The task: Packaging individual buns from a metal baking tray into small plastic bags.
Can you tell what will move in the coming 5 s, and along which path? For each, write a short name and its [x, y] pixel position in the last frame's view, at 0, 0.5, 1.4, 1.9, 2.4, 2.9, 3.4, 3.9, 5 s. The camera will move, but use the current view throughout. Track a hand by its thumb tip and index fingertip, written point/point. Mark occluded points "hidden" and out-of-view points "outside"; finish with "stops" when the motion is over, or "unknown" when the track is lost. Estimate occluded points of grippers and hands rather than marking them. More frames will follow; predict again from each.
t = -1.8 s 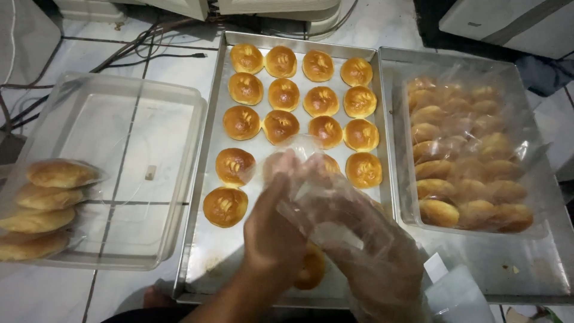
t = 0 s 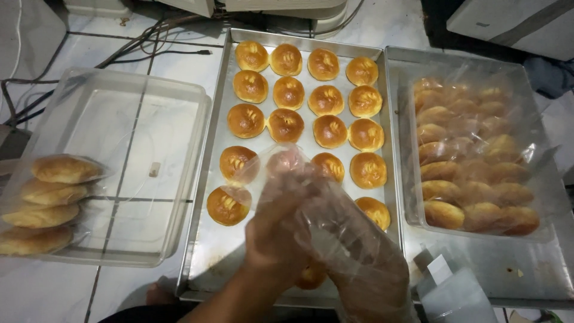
small clear plastic bag: [278, 177] [261, 201] [289, 167] [276, 181] [267, 179] [253, 177] [244, 177] [237, 174] [234, 175]
round golden bun: [309, 272] [309, 272] [309, 272] [309, 272] [309, 272] [309, 272] [300, 265] [294, 262] [313, 226]
left hand: [298, 203]/[303, 180] [260, 156]/[286, 166] [215, 123]/[263, 131] [281, 174]/[283, 168] [276, 174]/[261, 149] [217, 144]/[246, 154] [207, 143]/[223, 149] [196, 141]/[225, 134] [188, 141]/[211, 135]

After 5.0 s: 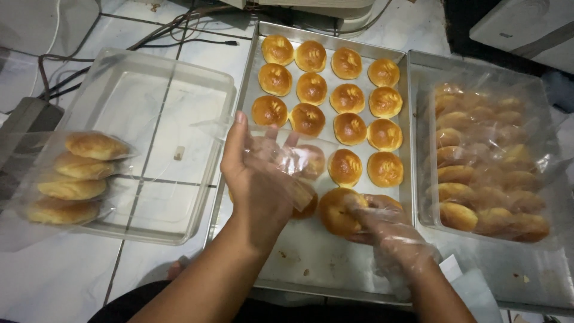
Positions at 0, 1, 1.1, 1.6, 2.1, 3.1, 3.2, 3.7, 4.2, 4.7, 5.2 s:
small clear plastic bag: [274, 157] [278, 153] [280, 154] [297, 160] [301, 158] [339, 162] [339, 162] [337, 161] [336, 162] [340, 163] [343, 163]
round golden bun: [343, 212] [350, 224] [349, 221] [354, 212] [360, 207] [384, 189] [385, 190] [374, 185] [369, 182] [368, 181] [372, 179]
left hand: [242, 119]/[249, 119] [263, 132]/[265, 120] [274, 141]/[264, 117] [282, 153]/[280, 115] [295, 167]/[304, 122] [362, 181]/[340, 134] [365, 180]/[344, 138] [367, 191]/[347, 144] [356, 177]/[329, 140] [360, 180]/[341, 142] [371, 194]/[361, 163]
right hand: [347, 202]/[343, 204] [372, 205]/[339, 203] [374, 206]/[343, 199] [380, 199]/[350, 188] [390, 198]/[350, 183] [413, 195]/[377, 173] [413, 194]/[378, 171] [383, 226]/[391, 189] [371, 214]/[388, 178] [369, 213]/[403, 182] [367, 204]/[409, 183]

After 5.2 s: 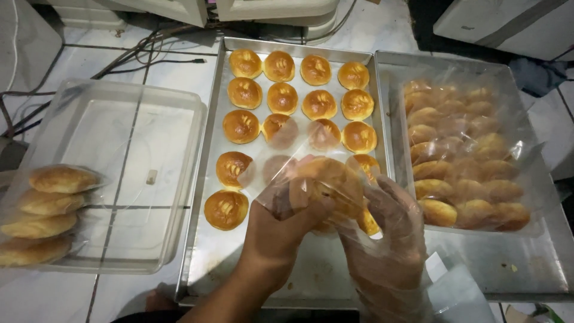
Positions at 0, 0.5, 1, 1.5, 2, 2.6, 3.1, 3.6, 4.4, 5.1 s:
small clear plastic bag: [305, 175] [294, 175] [290, 166] [288, 164] [282, 164] [281, 162] [284, 158] [286, 154] [286, 159] [305, 178]
round golden bun: [326, 191] [310, 187] [304, 177] [301, 175] [294, 175] [291, 172] [293, 171] [297, 172] [297, 173] [316, 190]
left hand: [333, 204]/[323, 173] [311, 185]/[291, 154] [303, 178]/[288, 141] [307, 182]/[298, 146] [302, 176]/[295, 159] [279, 160]/[279, 133] [290, 169]/[274, 124] [290, 167]/[277, 123] [282, 163]/[273, 127] [301, 179]/[295, 142]
right hand: [334, 214]/[370, 189] [342, 217]/[370, 190] [324, 235]/[333, 211] [317, 226]/[325, 202] [335, 231]/[337, 209] [335, 240]/[338, 206] [312, 255]/[315, 219] [311, 252]/[314, 213] [378, 211]/[374, 207] [337, 213]/[347, 209]

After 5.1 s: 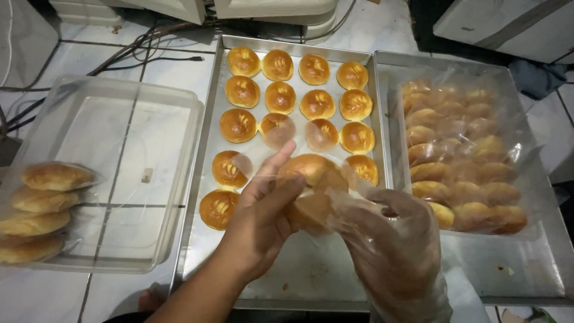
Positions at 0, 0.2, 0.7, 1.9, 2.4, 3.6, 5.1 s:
small clear plastic bag: [303, 178] [303, 178] [301, 178] [267, 171] [274, 172] [279, 172] [285, 172]
round golden bun: [314, 190] [315, 192] [315, 192] [277, 183] [282, 190] [289, 183] [296, 182]
left hand: [299, 179]/[294, 142] [300, 180]/[296, 143] [253, 158]/[308, 153] [193, 146]/[277, 125] [209, 154]/[289, 129] [252, 167]/[294, 134] [290, 177]/[306, 150]
right hand: [335, 213]/[346, 210] [339, 205]/[337, 217] [341, 204]/[346, 224] [423, 210]/[351, 207] [391, 215]/[312, 210] [395, 216]/[311, 206] [401, 212]/[316, 201]

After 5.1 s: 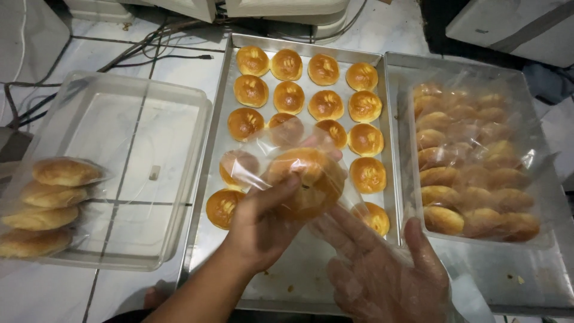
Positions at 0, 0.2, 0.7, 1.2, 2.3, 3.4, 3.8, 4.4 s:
small clear plastic bag: [294, 172] [294, 173] [284, 174] [294, 176] [312, 184] [327, 194] [329, 195] [333, 203]
round golden bun: [306, 183] [306, 183] [287, 170] [302, 179] [324, 197] [336, 209] [336, 209] [339, 213]
left hand: [300, 178]/[317, 151] [298, 179]/[315, 156] [271, 162]/[297, 142] [285, 172]/[302, 153] [316, 194]/[334, 187] [322, 185]/[344, 181] [331, 199]/[343, 195] [358, 222]/[357, 207]
right hand: [413, 216]/[325, 203] [413, 217]/[326, 203] [404, 222]/[360, 202] [386, 223]/[346, 204] [424, 211]/[346, 190] [423, 205]/[339, 179] [426, 204]/[341, 181] [433, 205]/[339, 187]

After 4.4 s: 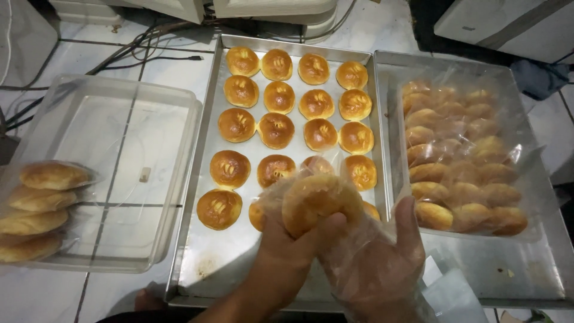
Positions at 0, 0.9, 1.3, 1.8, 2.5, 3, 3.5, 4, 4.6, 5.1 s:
small clear plastic bag: [316, 199] [331, 215] [340, 216] [329, 220] [340, 220] [341, 214] [344, 204] [339, 203] [329, 199] [313, 189]
round golden bun: [322, 209] [337, 222] [346, 224] [336, 226] [346, 231] [341, 223] [345, 211] [341, 206] [332, 203] [318, 191]
left hand: [340, 217]/[339, 203] [351, 231]/[348, 210] [365, 242]/[364, 214] [336, 217]/[344, 191] [321, 209]/[339, 175] [314, 195]/[323, 193] [353, 250]/[339, 180] [355, 240]/[331, 180] [351, 231]/[336, 191] [336, 219]/[331, 196]
right hand: [412, 198]/[322, 183] [430, 201]/[342, 177] [447, 207]/[347, 177] [433, 209]/[340, 181] [443, 209]/[351, 176] [455, 206]/[342, 174] [423, 202]/[344, 184] [414, 203]/[340, 185] [418, 199]/[333, 174] [415, 197]/[327, 175]

